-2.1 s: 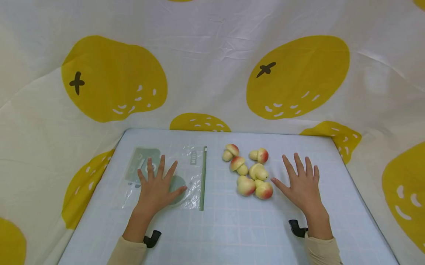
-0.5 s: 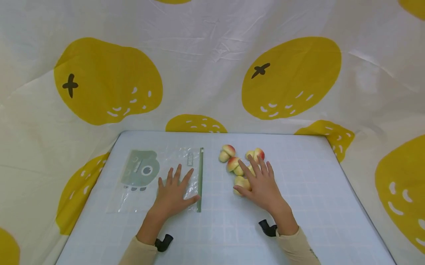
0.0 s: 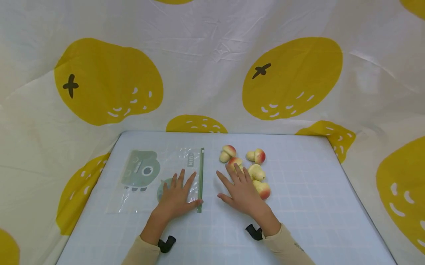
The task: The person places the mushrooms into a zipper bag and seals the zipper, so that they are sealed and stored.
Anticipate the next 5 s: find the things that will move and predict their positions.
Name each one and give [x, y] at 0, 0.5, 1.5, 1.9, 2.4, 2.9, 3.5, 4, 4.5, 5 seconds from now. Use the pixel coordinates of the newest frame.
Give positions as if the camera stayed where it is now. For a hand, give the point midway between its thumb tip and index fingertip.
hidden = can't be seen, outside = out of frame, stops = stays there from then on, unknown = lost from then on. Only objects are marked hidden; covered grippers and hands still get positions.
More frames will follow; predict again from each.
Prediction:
right hand: [217, 186] [207, 197] [205, 201] [206, 201] unknown

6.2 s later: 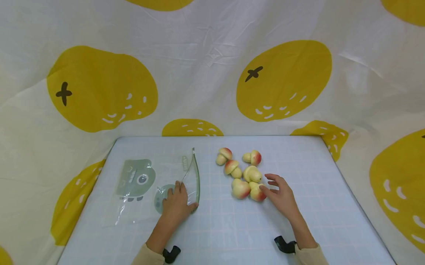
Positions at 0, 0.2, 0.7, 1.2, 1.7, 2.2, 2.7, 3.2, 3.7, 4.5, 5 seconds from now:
yellow toy mushroom with red tip: [257, 191] [258, 191] [258, 191] [258, 191] [261, 191] [261, 185] [241, 170] [213, 165] [199, 173] [192, 172] [187, 169]
right hand: [263, 183] [263, 186] [260, 190] [261, 191] [264, 190] [263, 185] [243, 170] [214, 167] [198, 172] [190, 173] [188, 170]

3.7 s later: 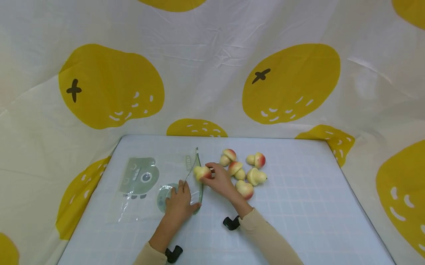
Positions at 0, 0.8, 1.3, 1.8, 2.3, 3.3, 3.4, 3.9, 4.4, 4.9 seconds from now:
yellow toy mushroom with red tip: [203, 173] [196, 172] [191, 169] [183, 166] [175, 162] [164, 163] stops
right hand: [202, 172] [193, 173] [192, 169] [191, 170] [187, 167] [187, 170] [189, 169] [206, 170] [227, 166] [251, 165]

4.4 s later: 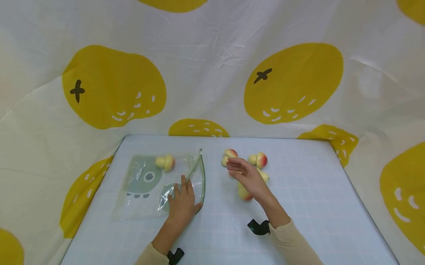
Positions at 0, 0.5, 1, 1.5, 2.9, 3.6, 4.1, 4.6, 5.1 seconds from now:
yellow toy mushroom with red tip: [264, 176] [264, 176] [264, 176] [264, 176] [259, 176] [247, 170] [221, 167] [208, 168] [202, 171]
right hand: [228, 167] [253, 166] [267, 166] [269, 169] [266, 176] [255, 169] [229, 166] [213, 167] [207, 170]

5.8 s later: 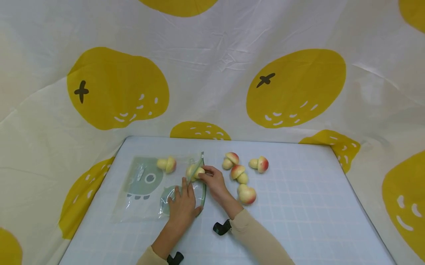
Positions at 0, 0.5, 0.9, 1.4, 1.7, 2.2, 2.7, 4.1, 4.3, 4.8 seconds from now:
yellow toy mushroom with red tip: [195, 172] [192, 170] [187, 168] [186, 169] [183, 170] [179, 171] [174, 168] [183, 169] stops
right hand: [198, 172] [197, 172] [196, 171] [196, 171] [191, 173] [190, 170] [188, 167] [230, 172] [240, 170] [263, 160]

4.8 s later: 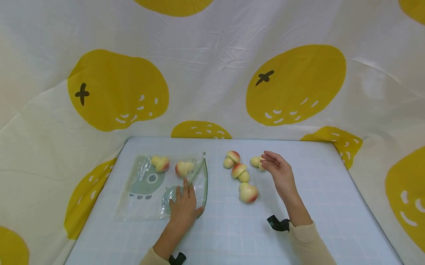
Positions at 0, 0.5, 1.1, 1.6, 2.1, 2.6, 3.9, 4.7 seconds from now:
yellow toy mushroom with red tip: [258, 163] [258, 163] [260, 163] [260, 163] [262, 161] [253, 161] [219, 171] [205, 176]
right hand: [264, 158] [270, 152] [265, 158] [264, 159] [267, 157] [258, 159] [222, 168] [207, 173]

